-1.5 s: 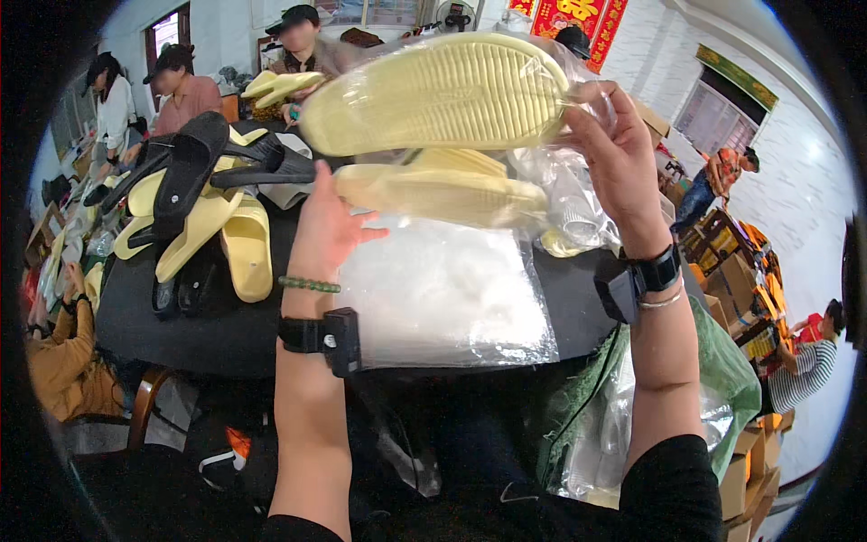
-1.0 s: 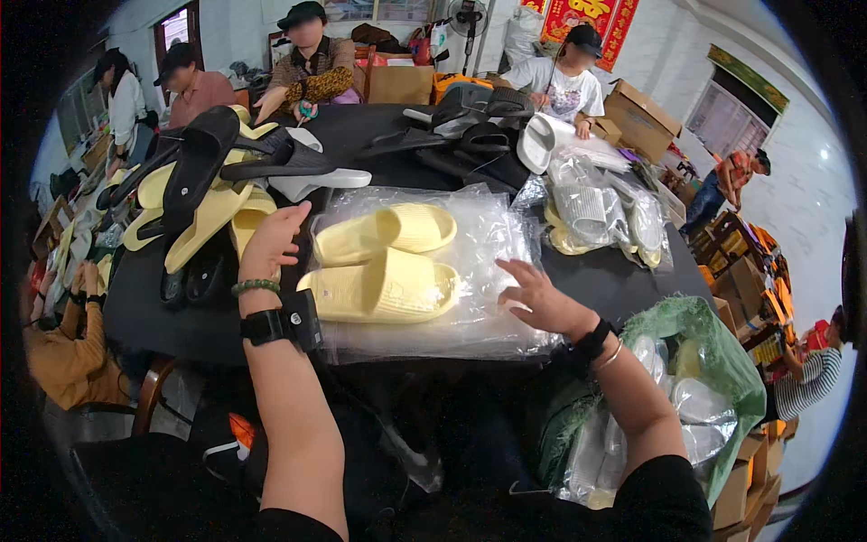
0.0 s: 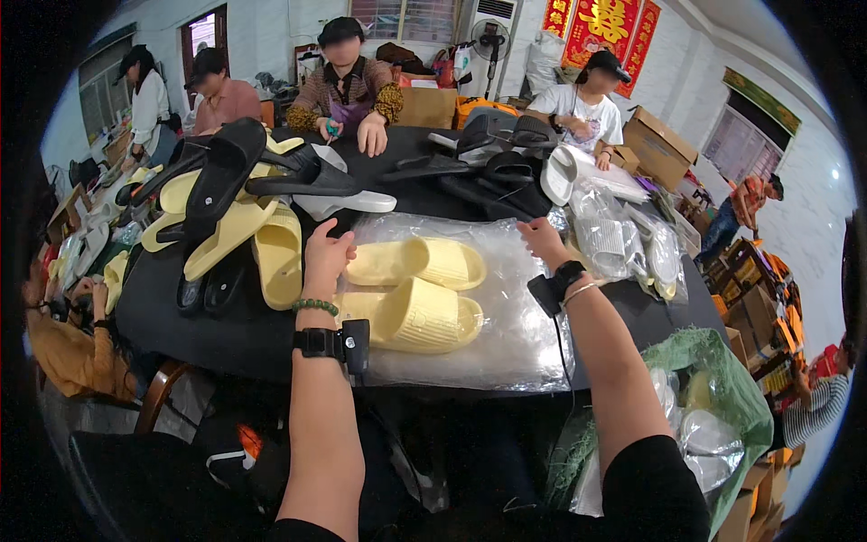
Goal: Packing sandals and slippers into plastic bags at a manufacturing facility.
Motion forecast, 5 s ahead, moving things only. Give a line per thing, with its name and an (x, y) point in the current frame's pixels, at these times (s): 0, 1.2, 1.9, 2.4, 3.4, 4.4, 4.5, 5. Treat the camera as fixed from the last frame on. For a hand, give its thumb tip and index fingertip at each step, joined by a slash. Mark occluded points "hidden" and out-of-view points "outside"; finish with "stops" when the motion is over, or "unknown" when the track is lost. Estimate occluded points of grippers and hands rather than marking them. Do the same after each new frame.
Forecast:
pair of yellow slippers: (410, 294) (418, 295) (426, 298) (430, 297) stops
left hand: (349, 236)/(332, 224) (362, 244)/(337, 243) (361, 259)/(345, 243) (372, 252)/(356, 236) (382, 278)/(378, 253) (414, 274)/(426, 252) (421, 275)/(433, 252) (407, 297)/(422, 266)
right hand: (513, 225)/(523, 230) (526, 288)/(529, 294) (508, 298)/(512, 297) (527, 299)/(542, 291) (505, 304)/(525, 251) unknown

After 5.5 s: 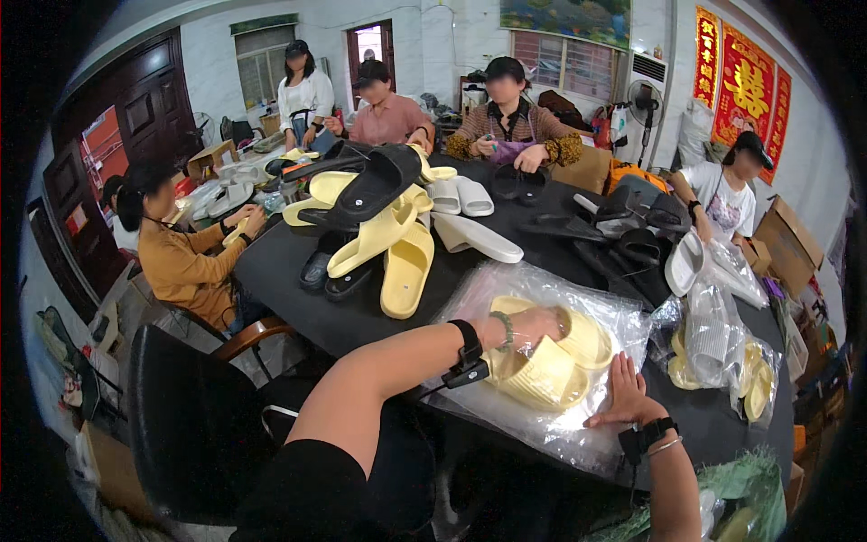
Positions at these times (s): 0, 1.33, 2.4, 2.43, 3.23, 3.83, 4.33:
pair of yellow slippers: (545, 352) (569, 342) (506, 302) (524, 308) (440, 309) (403, 266) (398, 266)
clear plastic bag: (545, 359) (548, 370) (550, 364) (556, 368) (536, 364) (530, 360) (535, 334)
left hand: (549, 352)/(549, 341) (576, 327)/(569, 325) (503, 285)/(504, 284) (515, 296)/(514, 295) (440, 298)/(445, 296) (386, 261)/(396, 245) (383, 262)/(389, 249)
right hand: (589, 431)/(620, 356) (562, 432)/(608, 389) (555, 432)/(597, 398) (556, 432)/(598, 398) (561, 436)/(598, 397) (528, 412)/(534, 381) (632, 337)/(619, 336)

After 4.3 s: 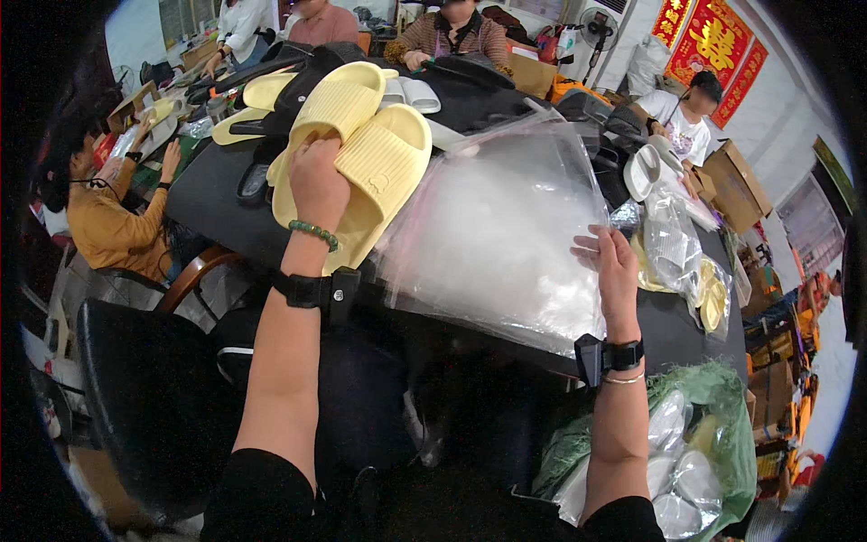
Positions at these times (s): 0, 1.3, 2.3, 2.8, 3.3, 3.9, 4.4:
pair of yellow slippers: (352, 156) (353, 160) (450, 255) (450, 254) outside (240, 64) (225, 108)
clear plastic bag: (499, 228) (498, 247) (512, 245) stops
left hand: (332, 157)/(338, 142) (337, 163)/(347, 149) (395, 237)/(367, 221) (416, 227)/(392, 246) (303, 40)/(303, 57) (249, 97)/(256, 115) (225, 100)/(236, 119)
right hand: (604, 231)/(588, 231) (494, 301)/(500, 278) (516, 311)/(539, 276) stops

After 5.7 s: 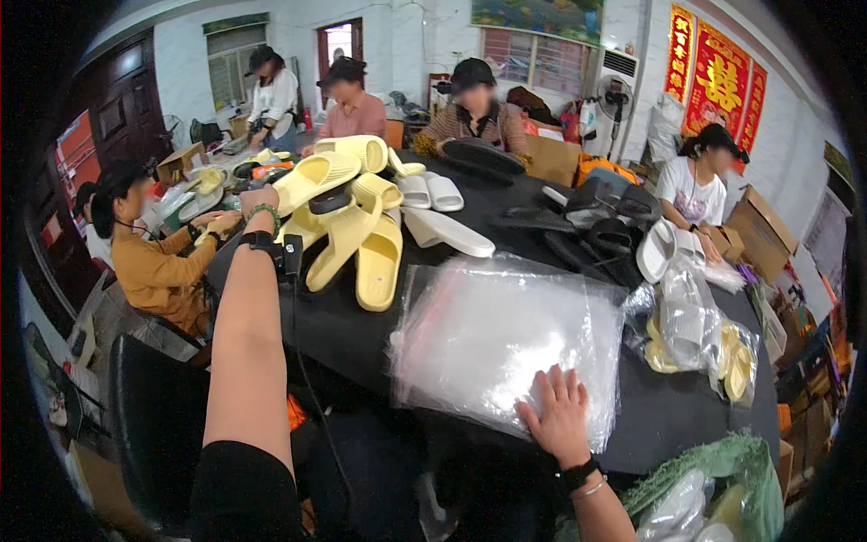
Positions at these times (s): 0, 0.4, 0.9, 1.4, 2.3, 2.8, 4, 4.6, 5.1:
clear plastic bag: (512, 348) (512, 348) (523, 344) (530, 344) (521, 350) (522, 354) (528, 344) stops
bagged pair of white slippers: (688, 312) (688, 312) (688, 312) (688, 312) (688, 312) (688, 312) (688, 312) (698, 292) (707, 223)
left hand: (269, 182)/(260, 196) (415, 212)/(408, 191) (522, 392)/(522, 344) (462, 299)/(442, 270) (444, 306)/(436, 304) (447, 292)/(444, 287) (498, 365)/(503, 340) stops
right hand: (525, 405)/(548, 374) (526, 398)/(549, 368) (568, 382)/(588, 359) (620, 365)/(640, 345) (602, 377)/(626, 341) (495, 424)/(502, 369) (594, 347)/(610, 323) (707, 337)/(714, 314) (753, 297)/(758, 274)

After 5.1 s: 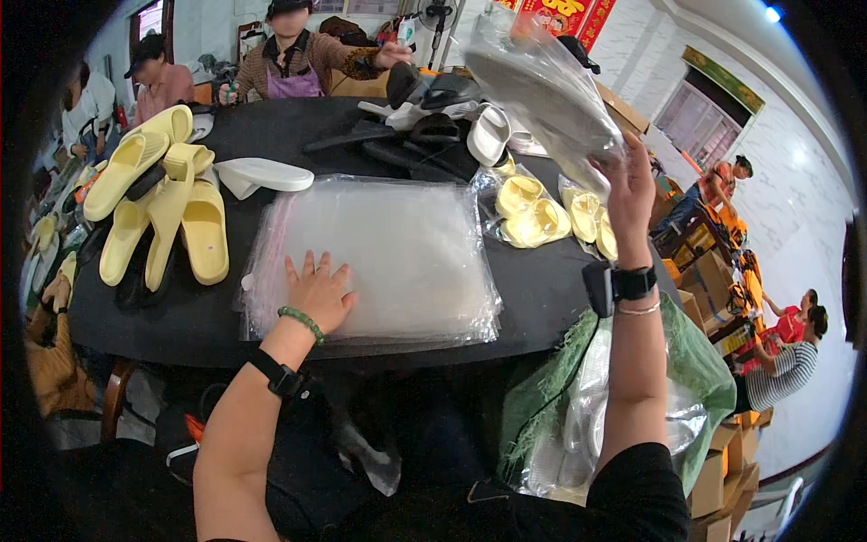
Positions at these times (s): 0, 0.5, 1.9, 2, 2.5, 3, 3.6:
bagged pair of white slippers: (542, 92) (359, 236) (359, 252) (359, 251) (391, 247) (381, 248) (374, 250)
left hand: (350, 297)/(343, 267) (368, 306)/(346, 289) (389, 328)/(402, 293) (391, 328)/(403, 295) (356, 250)/(345, 215) (332, 255)/(306, 242) (301, 205)/(311, 245)
right hand: (609, 157)/(611, 135) (470, 276)/(450, 250) (490, 252)/(484, 248) (476, 220)/(474, 217) (469, 222)/(475, 199) (450, 233)/(469, 202) (451, 240)/(469, 217)

